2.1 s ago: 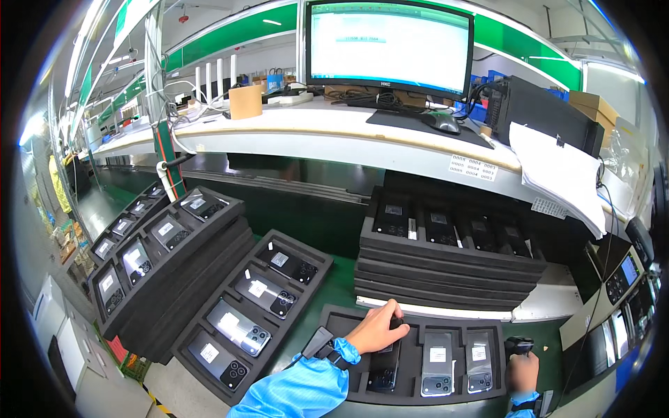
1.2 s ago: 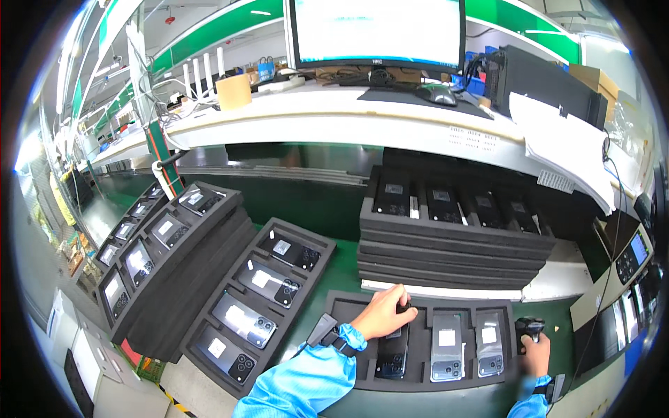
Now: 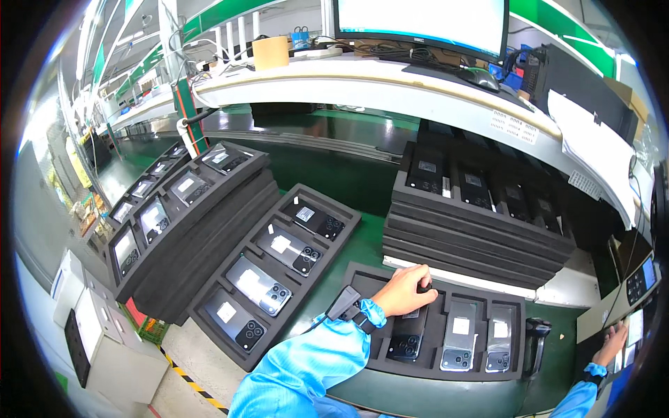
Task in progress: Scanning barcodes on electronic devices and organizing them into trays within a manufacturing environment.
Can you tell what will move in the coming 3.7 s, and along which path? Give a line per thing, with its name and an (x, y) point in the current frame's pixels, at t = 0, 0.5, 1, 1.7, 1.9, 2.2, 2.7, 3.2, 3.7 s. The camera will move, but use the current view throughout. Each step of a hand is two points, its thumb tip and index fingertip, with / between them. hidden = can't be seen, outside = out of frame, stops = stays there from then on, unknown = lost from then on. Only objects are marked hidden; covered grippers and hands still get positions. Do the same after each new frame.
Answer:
black foam tray with three phones: (434, 327) (434, 327) (434, 327) (443, 334) (445, 335) (462, 343) (518, 217) (507, 192) (487, 198)
stack of black foam trays: (473, 225) (473, 225) (473, 225) (473, 225) (473, 225) (473, 225) (473, 225) (473, 225) (468, 238)
dark smartphone with sticker: (409, 330) (402, 329) (425, 331) (453, 341) stops
white printed label: (633, 326) (623, 337) (441, 346) (465, 362) stops
left hand: (434, 293)/(418, 284) (424, 295)/(410, 287) (431, 297)/(429, 287) (354, 334)/(350, 305) (333, 366)/(324, 326) (305, 364)/(296, 344) (387, 236)/(381, 211) (410, 196)/(396, 164) (344, 189)/(363, 195)
right hand: (625, 325)/(624, 321) (613, 342)/(610, 346) (421, 360)/(425, 367) (500, 369)/(521, 359) (508, 367)/(511, 361) (517, 383)/(520, 362) (582, 259)/(582, 243) (569, 222)/(563, 219) (560, 244)/(532, 240)

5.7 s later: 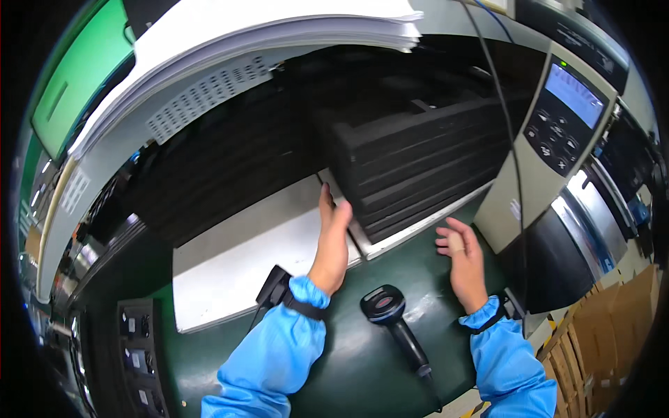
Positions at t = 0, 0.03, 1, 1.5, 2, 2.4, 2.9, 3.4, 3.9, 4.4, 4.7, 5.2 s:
black barcode scanner: (394, 320) (394, 320) (394, 320) (386, 311) (369, 335) (369, 335) (369, 335) (331, 361) (287, 381) (382, 310) (370, 313) (362, 322)
black foam tray with four phones: (141, 366) (141, 366) (173, 368) (194, 416) (234, 407) (236, 394) (229, 355) (223, 358) stops
gray smartphone with sticker: (135, 325) (135, 325) (135, 325) (135, 325) (135, 325) (135, 325) (135, 325) (135, 325) (135, 325) (285, 345) (282, 351) (283, 351)
left hand: (345, 204)/(333, 182) (342, 219)/(321, 192) (146, 373)/(142, 371) outside/(159, 415) (215, 376)/(210, 368) (210, 351)/(211, 341) (196, 328)/(197, 319) (274, 298)/(274, 288) (294, 302)/(293, 288) (300, 297)/(296, 283) (288, 294)/(279, 285) (282, 296)/(275, 277)
right hand: (453, 234)/(447, 221) (451, 233)/(445, 221) (478, 286)/(475, 274) (417, 302)/(420, 295) unknown

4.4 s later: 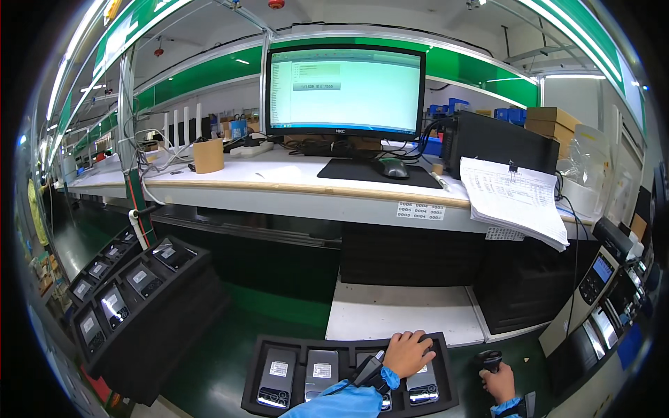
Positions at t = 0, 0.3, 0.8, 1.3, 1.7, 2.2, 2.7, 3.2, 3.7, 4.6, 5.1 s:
black barcode scanner: (490, 365) (486, 364) (487, 364) (486, 363) (484, 363) (483, 364) (480, 366) (479, 378) (479, 378) (487, 365) (395, 384)
gray smartphone with sticker: (420, 378) (421, 380) (421, 380) (422, 382) (421, 381) (423, 382) (426, 380) (439, 374) (426, 380) (420, 378) (424, 374)
white printed label: hidden hidden hidden hidden hidden hidden hidden (632, 302) (549, 345) (440, 386) (440, 386)
left hand: (432, 354)/(428, 345) (433, 347)/(425, 341) (429, 347)/(426, 334) (431, 347)/(427, 332) (431, 347)/(428, 332) (432, 346)/(428, 332) (433, 344)/(429, 331) (433, 341)/(432, 328) (431, 344)/(430, 331) (421, 354)/(423, 340) (375, 355)/(372, 350)
right hand: (482, 373)/(486, 372) (480, 372)/(483, 374) (480, 373)/(483, 373) (482, 372)/(485, 372) (483, 372)/(485, 372) (483, 371)/(486, 372) (493, 365)/(507, 349) (603, 296)/(597, 294) (545, 355)/(540, 353) (484, 378)/(495, 365) (392, 394)/(387, 400)

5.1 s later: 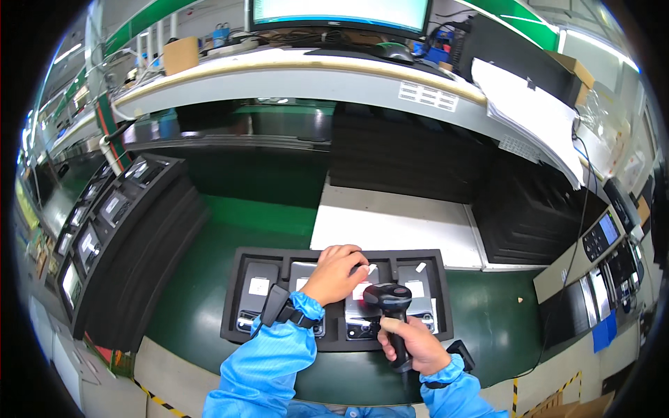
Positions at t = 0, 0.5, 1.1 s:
black barcode scanner: (392, 311) (467, 307) (483, 294)
left hand: (366, 271)/(364, 265) (381, 284)/(382, 265) (381, 271)/(373, 259)
right hand: (384, 321)/(378, 326) (458, 311)/(458, 308) (476, 301)/(478, 301)

